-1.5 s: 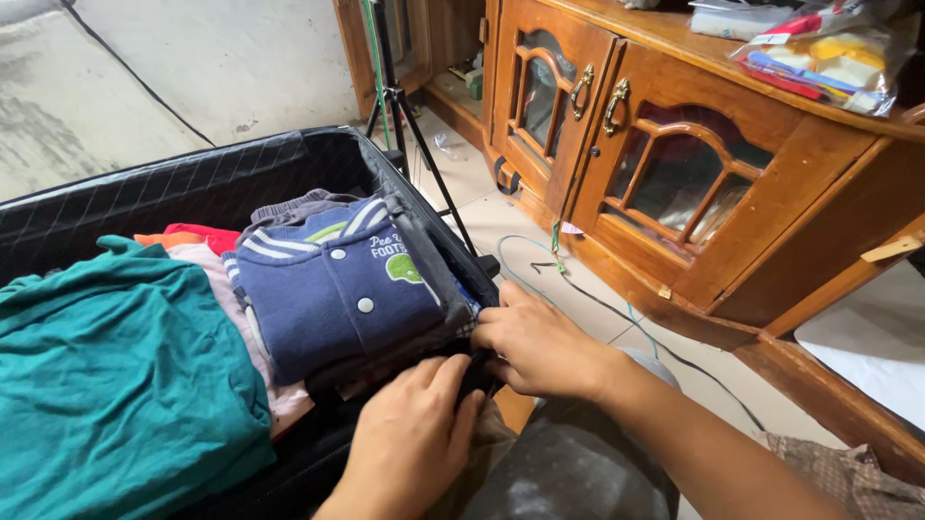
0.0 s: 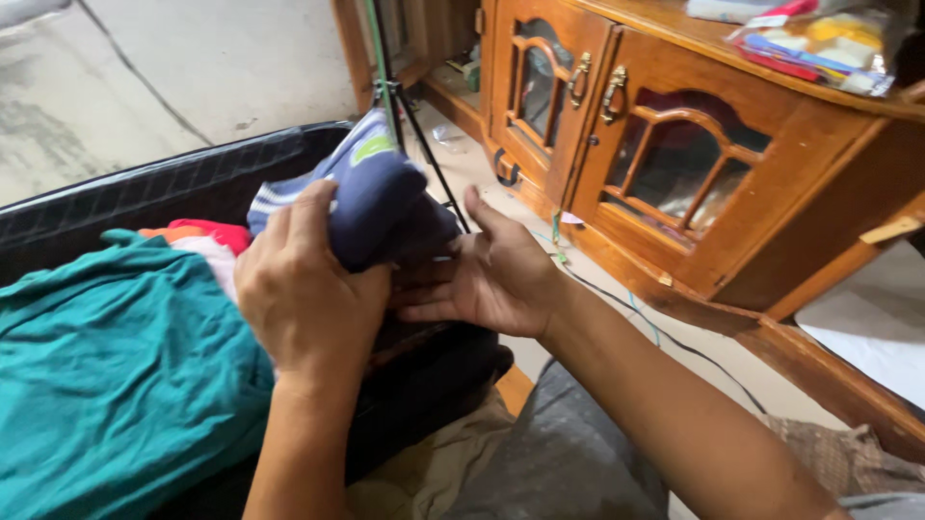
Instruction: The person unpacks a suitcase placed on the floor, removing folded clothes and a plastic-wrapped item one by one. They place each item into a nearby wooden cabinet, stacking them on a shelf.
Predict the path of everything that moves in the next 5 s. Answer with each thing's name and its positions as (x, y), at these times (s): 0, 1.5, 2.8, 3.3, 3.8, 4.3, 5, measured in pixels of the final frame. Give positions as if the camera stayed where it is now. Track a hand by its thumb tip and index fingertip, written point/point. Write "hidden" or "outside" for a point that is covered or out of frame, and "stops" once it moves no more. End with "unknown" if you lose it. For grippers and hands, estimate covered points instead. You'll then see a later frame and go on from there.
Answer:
folded navy buttoned jacket bundle: (361, 205) outside outside outside stops
clothes stack with gray lettered shirt: (428, 236) (428, 236) (428, 236) (428, 236) (428, 236) (428, 236) (320, 226)
left hand: (380, 251)/(341, 183) outside outside outside (706, 121)/(697, 100) (309, 227)/(337, 189) (293, 286)/(336, 294)
right hand: (470, 190)/(396, 239) outside outside outside (750, 153)/(780, 115) (441, 288)/(425, 260) (389, 268)/(355, 229)

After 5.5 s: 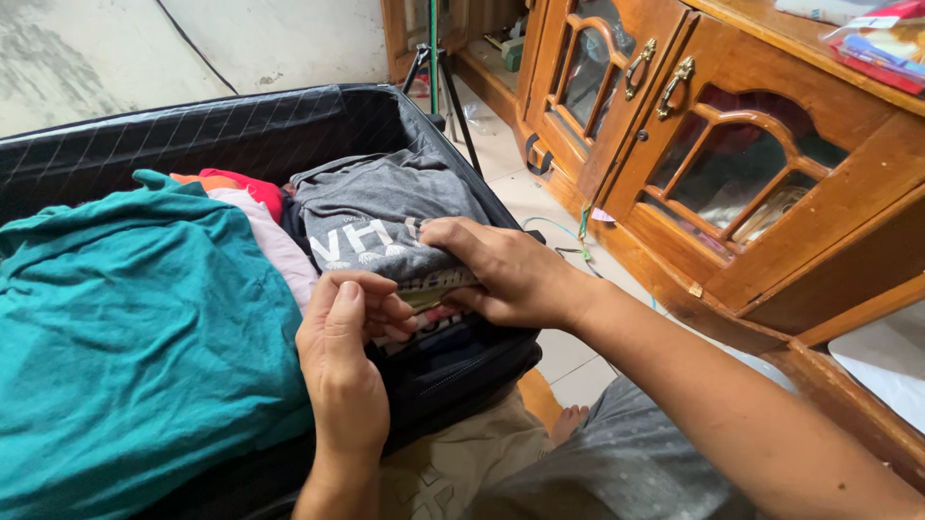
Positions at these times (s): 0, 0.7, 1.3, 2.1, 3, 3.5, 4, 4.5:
clothes stack with gray lettered shirt: (387, 228) (465, 176) (790, 192) outside outside outside stops
left hand: (347, 286)/(387, 286) (344, 253)/(432, 223) (740, 143)/(815, 164) outside outside outside outside (704, 143)/(713, 102)
right hand: (449, 299)/(423, 239) (529, 237)/(521, 155) (878, 298)/(901, 191) outside outside outside outside outside/(841, 155)

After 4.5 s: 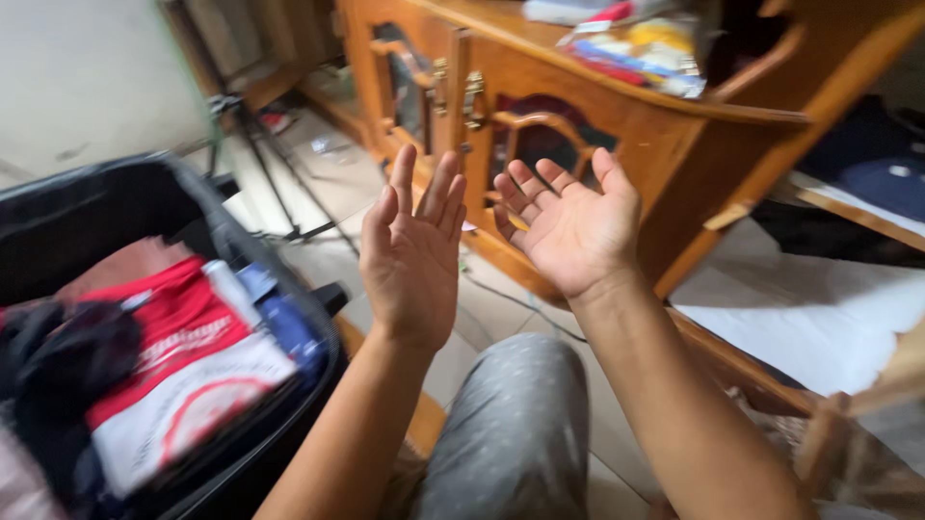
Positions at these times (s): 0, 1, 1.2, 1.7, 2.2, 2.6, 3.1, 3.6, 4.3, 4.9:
clothes stack with red and white shirt: (181, 368) (160, 348) (150, 347) (119, 350) (193, 253) (442, 197) (670, 190) (876, 219) (901, 111) (899, 128)
left hand: (387, 197)/(414, 146) (225, 440)/(145, 377) (205, 439)/(111, 374) (112, 408)/(81, 374) (3, 354)/(150, 294) (292, 183)/(356, 132) (577, 148)/(632, 134) (768, 156)/(850, 161) (817, 132)/(833, 146) (776, 156)/(804, 173)
right hand: (603, 150)/(547, 166) (215, 358)/(259, 334) (193, 333)/(209, 331) (143, 362)/(129, 375) (283, 209)/(238, 210) (542, 196)/(510, 190) (750, 205)/(709, 180) outside (922, 129)/(914, 122) (914, 197)/(899, 204)

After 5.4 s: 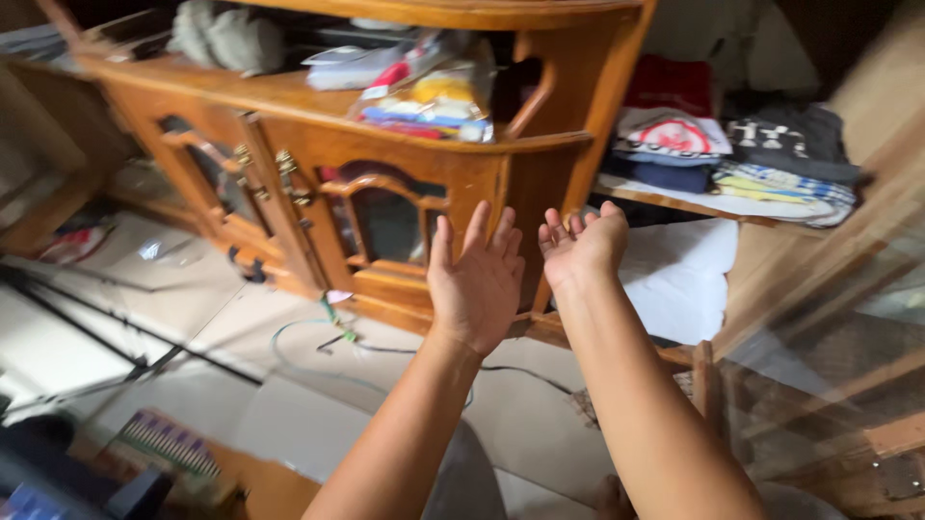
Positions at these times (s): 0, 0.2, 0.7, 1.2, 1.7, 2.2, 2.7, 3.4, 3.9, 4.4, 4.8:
clothes stack with teal shirt: outside outside outside hidden hidden hidden outside (451, 257) (614, 272) (672, 279) (649, 252)
left hand: (438, 221)/(490, 200) (309, 290)/(372, 236) outside unknown
right hand: (610, 204)/(587, 210) (524, 218)/(501, 228) (29, 470)/(10, 513) outside unknown

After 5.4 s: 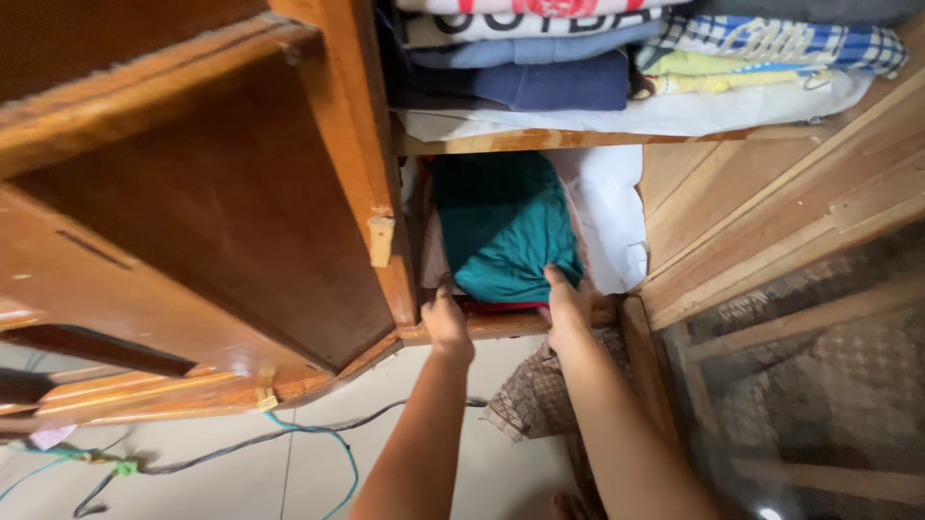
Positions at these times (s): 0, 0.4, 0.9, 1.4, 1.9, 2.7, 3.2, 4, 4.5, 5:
clothes stack with teal shirt: (503, 234) (481, 263) stops
left hand: (444, 282)/(447, 287) (428, 287)/(446, 288) (31, 489)/(183, 389) unknown
right hand: (549, 270)/(572, 274) (552, 284)/(558, 289) (374, 329)/(370, 330) unknown

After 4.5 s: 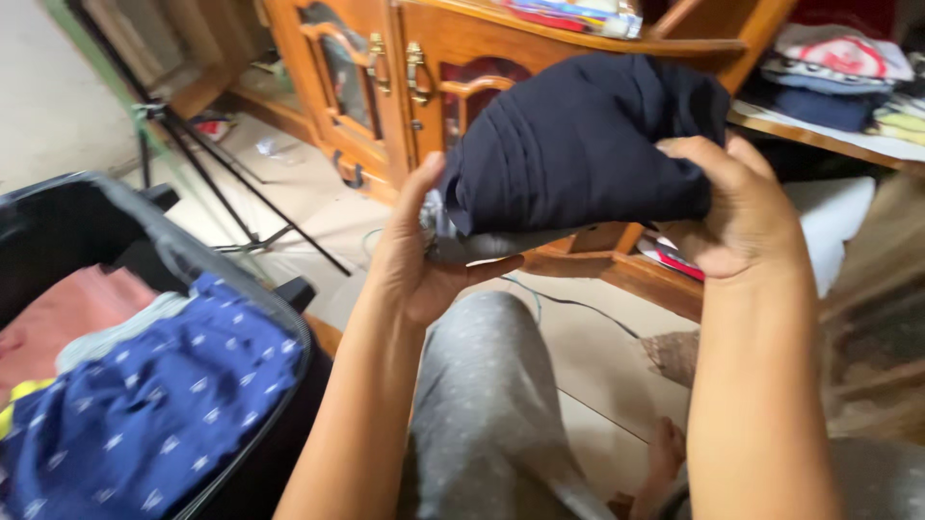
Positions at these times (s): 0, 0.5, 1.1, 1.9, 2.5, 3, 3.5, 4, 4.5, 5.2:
dark navy and gray clothes bundle: (578, 156) (685, 184) (784, 229) (733, 214) (740, 209) (740, 209) (740, 209) hidden hidden hidden
left hand: (427, 163)/(487, 169) (658, 134)/(662, 160) (738, 203)/(736, 200) (693, 212)/(682, 230) (685, 206)/(661, 237) (671, 146)/(677, 181) (369, 185)/(404, 163) outside outside outside
right hand: (674, 147)/(661, 124) (791, 191)/(775, 182) (857, 230)/(861, 219) (778, 250)/(778, 258) (748, 224)/(779, 222) (764, 143)/(781, 136) (446, 154)/(448, 131) (144, 407)/(120, 402) outside outside

